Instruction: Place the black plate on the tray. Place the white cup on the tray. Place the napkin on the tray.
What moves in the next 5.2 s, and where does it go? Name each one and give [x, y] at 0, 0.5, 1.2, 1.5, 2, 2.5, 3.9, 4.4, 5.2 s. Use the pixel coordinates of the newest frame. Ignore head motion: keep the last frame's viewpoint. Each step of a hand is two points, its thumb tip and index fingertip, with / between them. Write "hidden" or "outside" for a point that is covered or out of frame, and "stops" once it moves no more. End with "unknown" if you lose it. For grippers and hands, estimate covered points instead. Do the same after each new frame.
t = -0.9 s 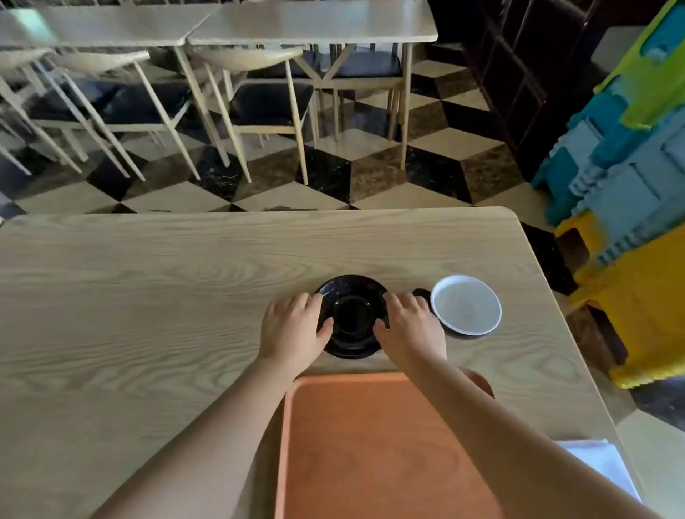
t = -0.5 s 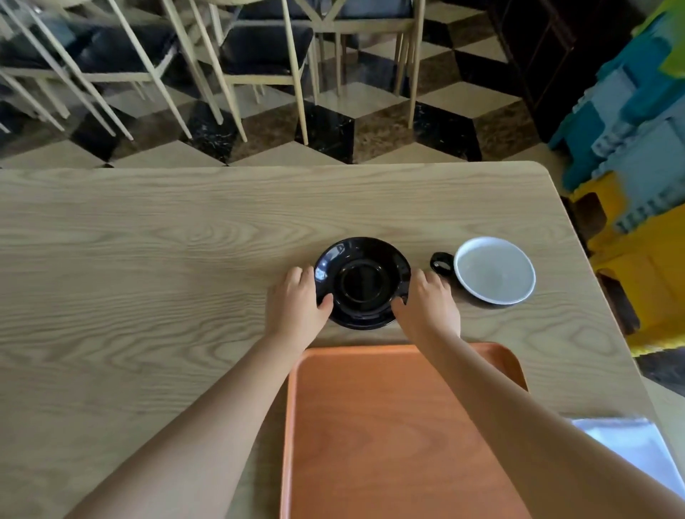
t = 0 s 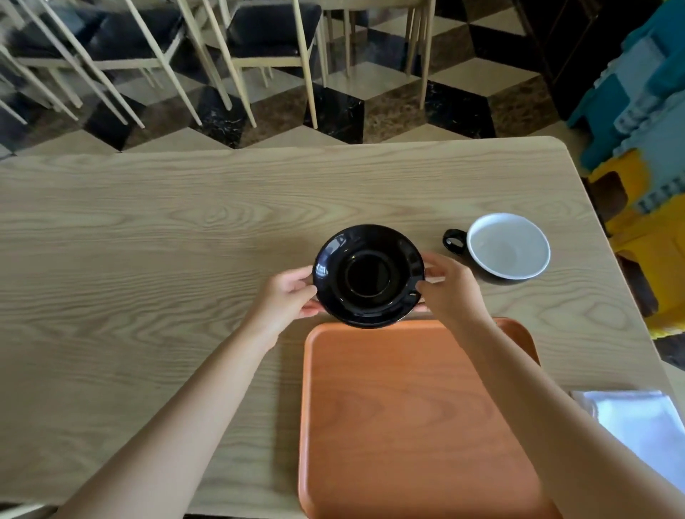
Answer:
black plate: [368, 275] [362, 369] [359, 380] stops
white cup with black handle: [508, 248] [508, 248] [508, 248] [508, 248] [508, 248] [505, 253] [502, 344] [508, 346] [508, 346]
folded white napkin: [640, 437] [640, 437] [640, 437] [640, 437] [640, 437] [640, 437] [640, 437] [640, 437] [666, 476]
left hand: [313, 289]/[317, 265] [304, 383]/[304, 350] [299, 389]/[298, 356] [293, 354]/[299, 357] [456, 282]/[469, 231] [470, 276]/[473, 246] [486, 386]/[465, 342] outside/[622, 479] outside/[623, 485]
right hand: [424, 284]/[408, 256] [419, 380]/[406, 342] [413, 389]/[402, 357] [432, 373]/[418, 353] [505, 286]/[522, 242] [515, 290]/[529, 261] [527, 405]/[535, 354] [652, 461]/outside outside/[682, 458]

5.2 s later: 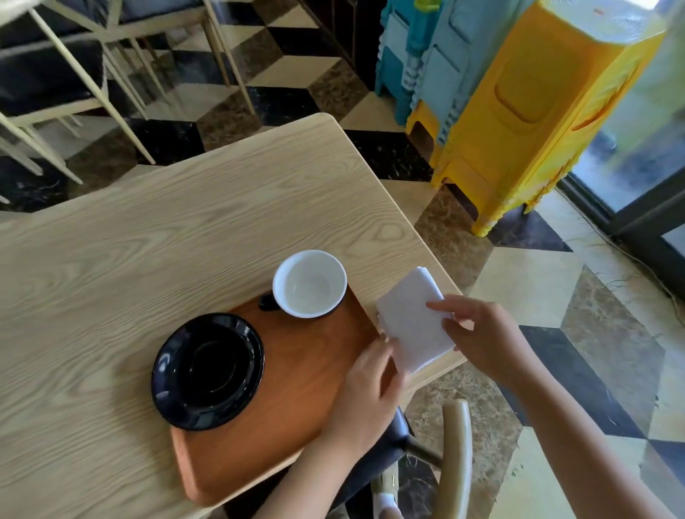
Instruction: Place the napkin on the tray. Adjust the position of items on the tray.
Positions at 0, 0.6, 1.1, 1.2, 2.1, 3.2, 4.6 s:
black plate: [208, 370] [208, 370] [208, 370] [208, 370] [207, 371] [218, 397] [218, 398]
white cup with black handle: [309, 284] [309, 284] [309, 284] [309, 284] [309, 284] [309, 284] [300, 302]
folded white napkin: [415, 319] [342, 360] [342, 369] stops
left hand: [405, 363]/[405, 340] [335, 408]/[318, 360] [338, 428]/[327, 389] [335, 427]/[332, 391] [219, 446]/[212, 422] [225, 500]/[222, 453] [268, 316]/[263, 294]
right hand: [447, 321]/[425, 303] [375, 369]/[358, 338] [381, 396]/[369, 363] [373, 390]/[362, 360] [270, 411]/[257, 383] [273, 446]/[265, 417] [335, 293]/[314, 267]

